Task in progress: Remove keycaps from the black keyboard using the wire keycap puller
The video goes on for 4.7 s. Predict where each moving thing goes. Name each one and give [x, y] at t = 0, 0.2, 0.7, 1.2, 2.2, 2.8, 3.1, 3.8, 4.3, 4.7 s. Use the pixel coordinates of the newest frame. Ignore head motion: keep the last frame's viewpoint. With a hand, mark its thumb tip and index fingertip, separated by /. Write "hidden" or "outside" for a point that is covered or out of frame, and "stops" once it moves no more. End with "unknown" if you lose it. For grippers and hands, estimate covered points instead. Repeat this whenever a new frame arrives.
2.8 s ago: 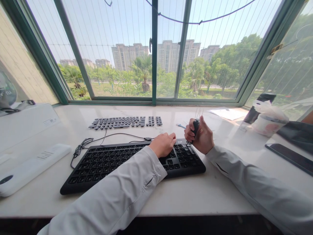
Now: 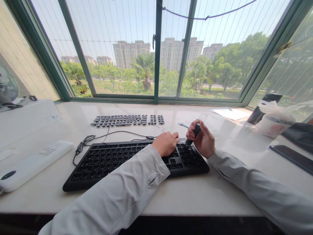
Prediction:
black-handled wire keycap puller: [196, 131] [195, 132] [194, 132] [192, 132] [191, 133] [192, 134] [190, 136] [191, 131] stops
right hand: [200, 121]/[195, 129] [199, 123]/[195, 131] [199, 123]/[193, 131] [196, 122]/[190, 129] [195, 124]/[189, 133] [193, 126]/[188, 135] [187, 135]/[186, 141] [193, 123]/[188, 133] [193, 123]/[188, 134] [195, 120]/[189, 131]

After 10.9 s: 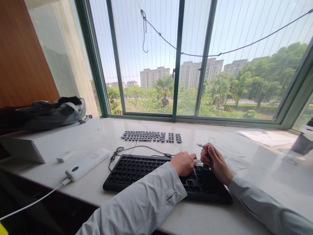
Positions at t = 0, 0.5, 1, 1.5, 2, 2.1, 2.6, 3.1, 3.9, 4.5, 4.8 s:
black-handled wire keycap puller: [208, 155] [207, 153] [208, 154] [210, 153] [202, 150] [201, 150] [206, 149] [207, 149] [210, 145] [211, 150] [212, 151]
right hand: [209, 146]/[206, 154] [207, 145]/[205, 153] [207, 144]/[205, 151] [208, 146]/[208, 154] [196, 151]/[199, 155] [194, 151]/[198, 155] [199, 147]/[202, 151] [200, 147]/[204, 151] [202, 143]/[207, 148] [204, 148]/[208, 152] [204, 148]/[208, 152]

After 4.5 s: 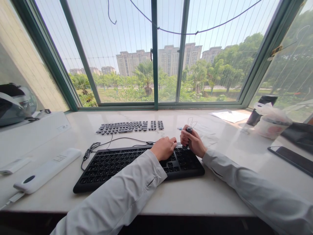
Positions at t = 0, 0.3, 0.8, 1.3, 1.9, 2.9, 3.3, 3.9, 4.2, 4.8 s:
black-handled wire keycap puller: [188, 133] [189, 133] [189, 135] [189, 140] [185, 141] [187, 136] [186, 142] [185, 140] [184, 146] [185, 137]
right hand: [182, 131]/[185, 134] [182, 131]/[186, 134] [182, 135]/[184, 137] [180, 140]/[183, 143] [177, 141]/[181, 144] [179, 135]/[183, 139] [177, 142]/[181, 145] [177, 140]/[181, 143] [176, 147]/[180, 149] [178, 138]/[182, 140]

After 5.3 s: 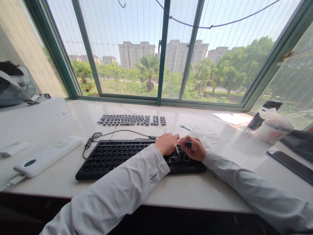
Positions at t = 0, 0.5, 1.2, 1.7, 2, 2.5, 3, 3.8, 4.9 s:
black-handled wire keycap puller: [188, 144] [199, 127] [194, 143] [203, 133] [202, 130] [197, 136] [196, 136] [196, 137] [194, 138]
black keycap: hidden hidden hidden [189, 132] [187, 134] [189, 145] [190, 145] [190, 145] hidden
left hand: [179, 143]/[177, 142] [180, 141]/[178, 141] [180, 141]/[178, 141] [191, 134]/[192, 132] [191, 138]/[190, 134] [188, 146]/[188, 145] [187, 147]/[188, 147] [186, 147]/[187, 145] [188, 149]/[181, 152]
right hand: [179, 144]/[183, 145] [191, 124]/[195, 128] [189, 146]/[191, 147] [192, 135]/[190, 133] [192, 134]/[189, 136] [190, 141]/[193, 145] [190, 140]/[190, 143] [191, 141]/[189, 143] [188, 146]/[187, 145]

